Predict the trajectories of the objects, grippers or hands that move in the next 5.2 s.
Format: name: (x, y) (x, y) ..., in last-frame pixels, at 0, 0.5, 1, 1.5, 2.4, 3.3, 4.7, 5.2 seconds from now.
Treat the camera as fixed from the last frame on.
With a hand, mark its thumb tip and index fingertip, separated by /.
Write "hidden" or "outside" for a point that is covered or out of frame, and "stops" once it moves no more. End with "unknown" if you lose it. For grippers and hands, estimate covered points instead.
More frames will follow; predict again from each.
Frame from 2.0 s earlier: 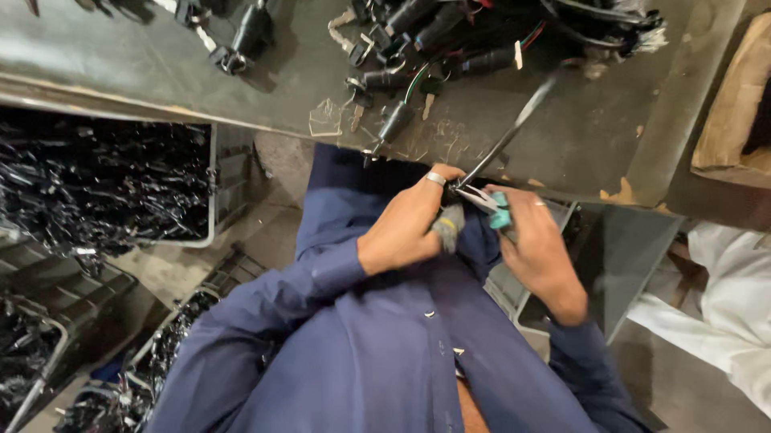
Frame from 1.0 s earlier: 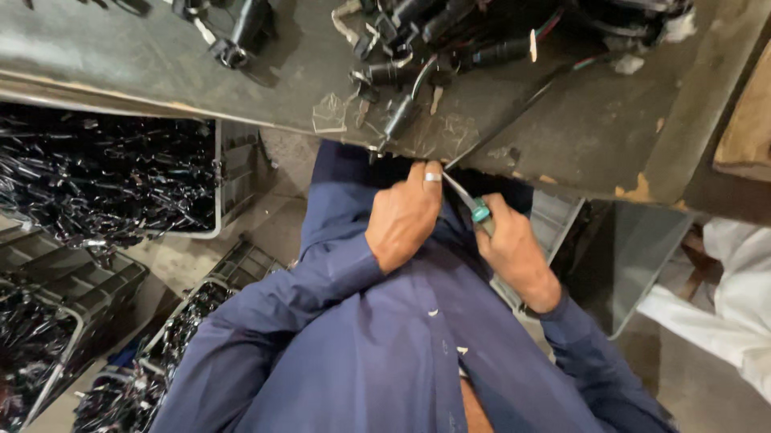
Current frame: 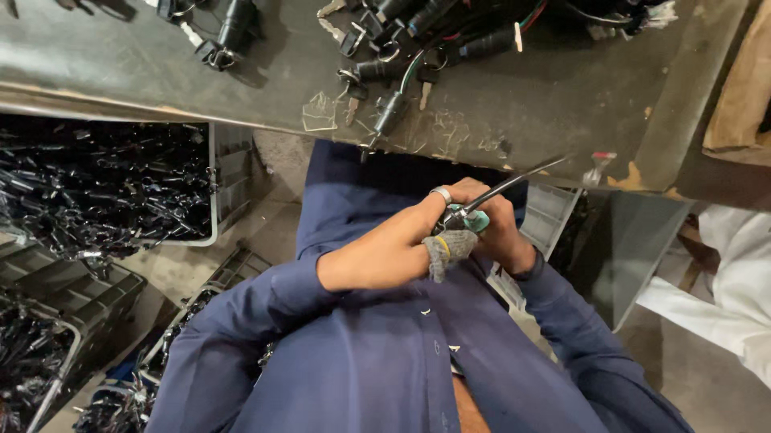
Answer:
teal-handled needle-nose pliers: (476, 220) (470, 218) (545, 205) (516, 135) (554, 105) stops
black ignition switch with cable: (494, 191) (494, 129) hidden hidden hidden hidden hidden hidden
black ignition switch with cable: hidden hidden hidden outside (620, 221) (579, 198) (588, 236) (573, 212)
left hand: (468, 245)/(484, 204) (425, 215)/(436, 157) (70, 57)/(78, 10) outside (533, 251)/(554, 226) (502, 228)/(506, 212) (479, 240)/(493, 211) (463, 248)/(503, 224)
right hand: (443, 223)/(446, 196) (468, 226)/(466, 201) (523, 200)/(544, 179) (534, 152)/(535, 112) outside/(721, 201) (755, 154)/(715, 140) (492, 226)/(506, 209) (496, 230)/(517, 175)

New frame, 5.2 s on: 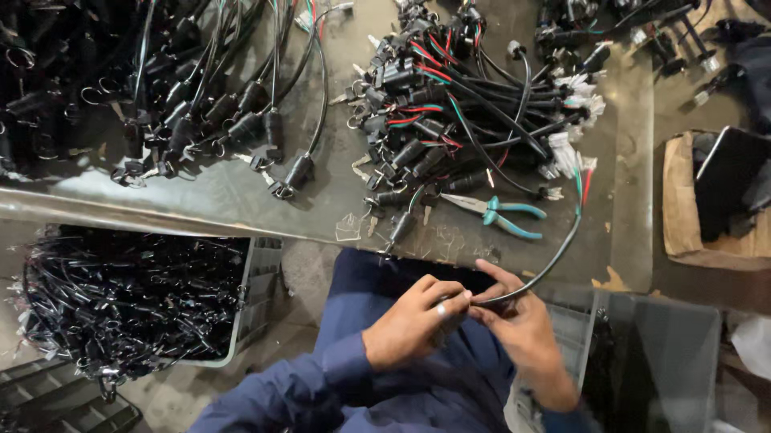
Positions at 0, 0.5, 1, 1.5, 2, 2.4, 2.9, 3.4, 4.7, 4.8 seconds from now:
teal-handled needle-nose pliers: (493, 210) (493, 210) (493, 210) (493, 210) (506, 229) (478, 301) (480, 298) (474, 302) (450, 313) (451, 314)
black ignition switch with cable: (528, 286) (540, 287) (494, 253) (527, 260) (470, 201) (502, 273) (476, 236) (480, 237) (479, 246) (479, 244)
left hand: (450, 324)/(474, 295) (457, 333)/(475, 296) (454, 304)/(448, 267) (466, 297)/(464, 279) (438, 258)/(439, 231) (455, 299)/(463, 265) (445, 305)/(448, 273) (444, 297)/(439, 287) (412, 296)/(414, 263) (418, 300)/(420, 268)
right hand: (477, 310)/(485, 265) (474, 309)/(486, 265) (456, 321)/(456, 289) (463, 302)/(457, 288) (500, 252)/(519, 234) (474, 320)/(474, 289) (491, 321)/(477, 282) (490, 326)/(473, 293) (444, 335)/(444, 309) (448, 336)/(445, 310)

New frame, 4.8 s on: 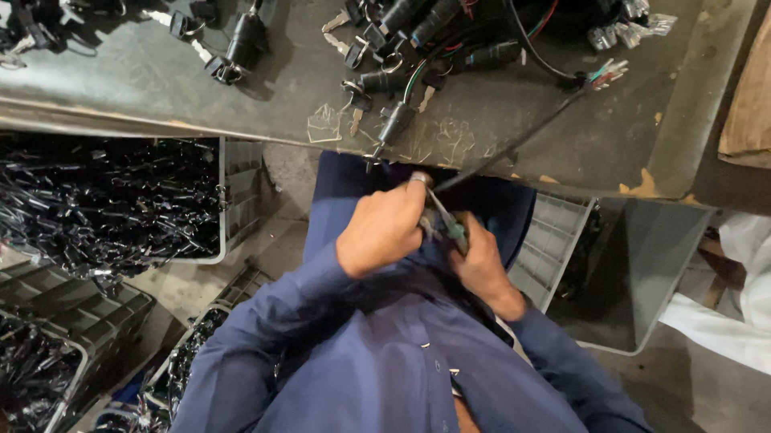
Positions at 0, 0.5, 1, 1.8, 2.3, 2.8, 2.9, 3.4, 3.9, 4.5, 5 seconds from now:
teal-handled needle-nose pliers: (454, 229) (463, 233) (467, 223) (508, 123) (565, 99) stops
black ignition switch with cable: (504, 150) (499, 148) (491, 136) hidden hidden hidden hidden hidden hidden hidden hidden
black ignition switch with cable: hidden hidden hidden hidden hidden (556, 277) (534, 276) (595, 220) (601, 177) (582, 222) (574, 175)
left hand: (418, 216)/(424, 177) (448, 230)/(458, 183) (429, 222)/(433, 159) outside outside (514, 276)/(532, 257) (508, 270)/(521, 251) (473, 255)/(495, 235) (516, 226)/(523, 218) (496, 241)/(504, 215) (488, 228)/(484, 189)
right hand: (449, 250)/(447, 222) (459, 244)/(450, 216) (464, 241)/(464, 214) (516, 159)/(526, 119) (574, 210)/(568, 169) outside outside/(671, 298) outside (564, 214)/(553, 197) (500, 236)/(521, 205) (497, 223)/(512, 195)

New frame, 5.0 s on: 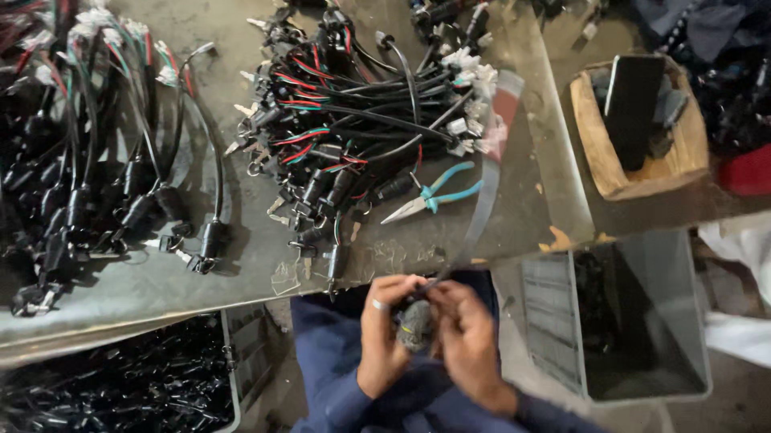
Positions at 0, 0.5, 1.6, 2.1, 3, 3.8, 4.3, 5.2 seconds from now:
teal-handled needle-nose pliers: (430, 198) (430, 198) (485, 277) (451, 300) (439, 306) (430, 317) (440, 319) (447, 278)
black ignition switch with cable: (467, 245) (430, 239) (409, 215) (468, 272) (415, 243) (425, 247) (429, 267) hidden
left hand: (420, 307)/(405, 279) (418, 307)/(407, 277) (377, 266)/(379, 260) (415, 316)/(413, 278) (403, 309)/(394, 297) (384, 317)/(380, 288) (416, 338)/(416, 298) (135, 277)/(94, 242)
right hand: (433, 299)/(438, 273) (417, 326)/(406, 297) (467, 304)/(469, 275) (456, 303)/(441, 277) (457, 320)/(437, 293) (436, 332)/(428, 306) (434, 326)/(422, 306) (440, 286)/(439, 258)

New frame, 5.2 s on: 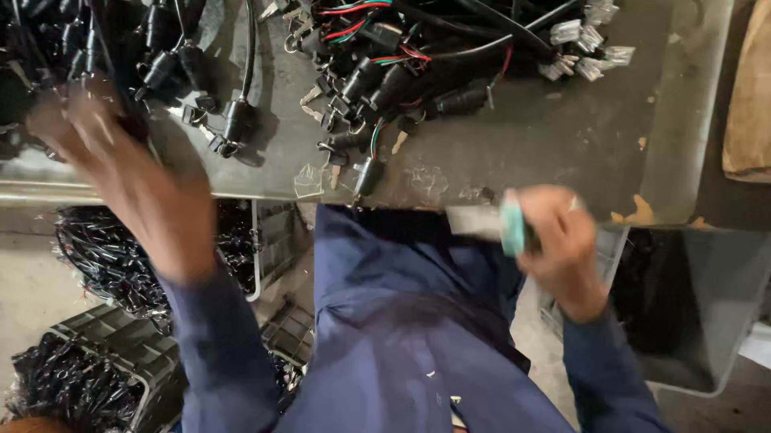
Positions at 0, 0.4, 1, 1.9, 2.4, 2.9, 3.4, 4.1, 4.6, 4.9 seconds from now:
teal-handled needle-nose pliers: (511, 224) (501, 177) (535, 123) stops
black ignition switch with cable: hidden hidden (539, 207) (601, 241) (574, 226) (524, 235) (554, 238) (508, 183) (529, 226) (549, 247)
left hand: (155, 141)/(102, 88) outside (479, 258)/(486, 240) (476, 282)/(495, 263) (477, 255)/(479, 257) (455, 263)/(464, 230) (475, 280)/(478, 250) (448, 228)/(458, 217) (485, 271)/(488, 244) (479, 260)/(474, 233)
right hand: (499, 230)/(510, 198) (517, 208)/(512, 172) (698, 79)/(617, 67) outside (505, 254)/(501, 241) (487, 242)/(490, 231) (490, 256)/(495, 250) (470, 265)/(466, 235) (484, 271)/(483, 252) (466, 282)/(464, 260)

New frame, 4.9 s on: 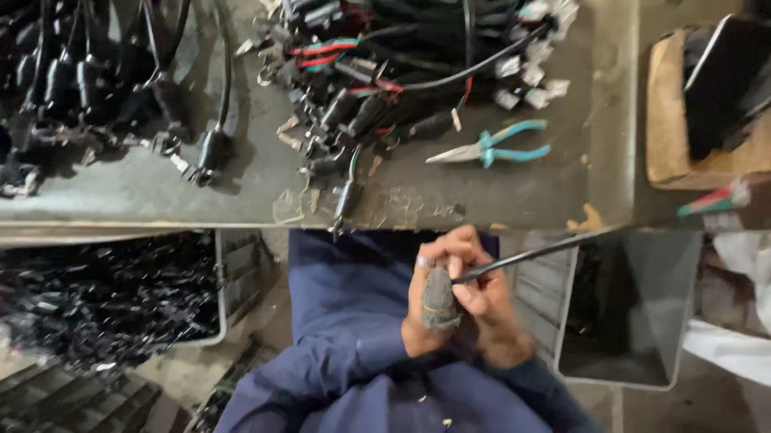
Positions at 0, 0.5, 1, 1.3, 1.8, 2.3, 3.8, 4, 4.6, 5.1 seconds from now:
teal-handled needle-nose pliers: (487, 148) (560, 206) (491, 263) (492, 256) (474, 259) (470, 271) (477, 185) (494, 158) stops
black ignition switch with cable: (530, 255) (459, 159) (518, 260) (454, 223) (472, 198) (483, 207) hidden hidden hidden hidden
black ignition switch with cable: hidden hidden hidden hidden hidden hidden (436, 84) (458, 123) (537, 260) (531, 222)
left hand: (468, 275)/(461, 250) (408, 214)/(416, 196) (445, 254)/(459, 235) (438, 270)/(440, 232) (436, 262)/(430, 249) (417, 247)/(415, 239) (397, 93)/(421, 65) unknown
right hand: (459, 296)/(454, 276) (521, 223)/(556, 206) (491, 267)/(484, 242) (501, 278)/(482, 237) (495, 279)/(476, 246) (474, 281)/(474, 259) (494, 206)/(497, 178) (542, 205)/(524, 173) (659, 228)/(600, 243) (594, 218)/(546, 222)

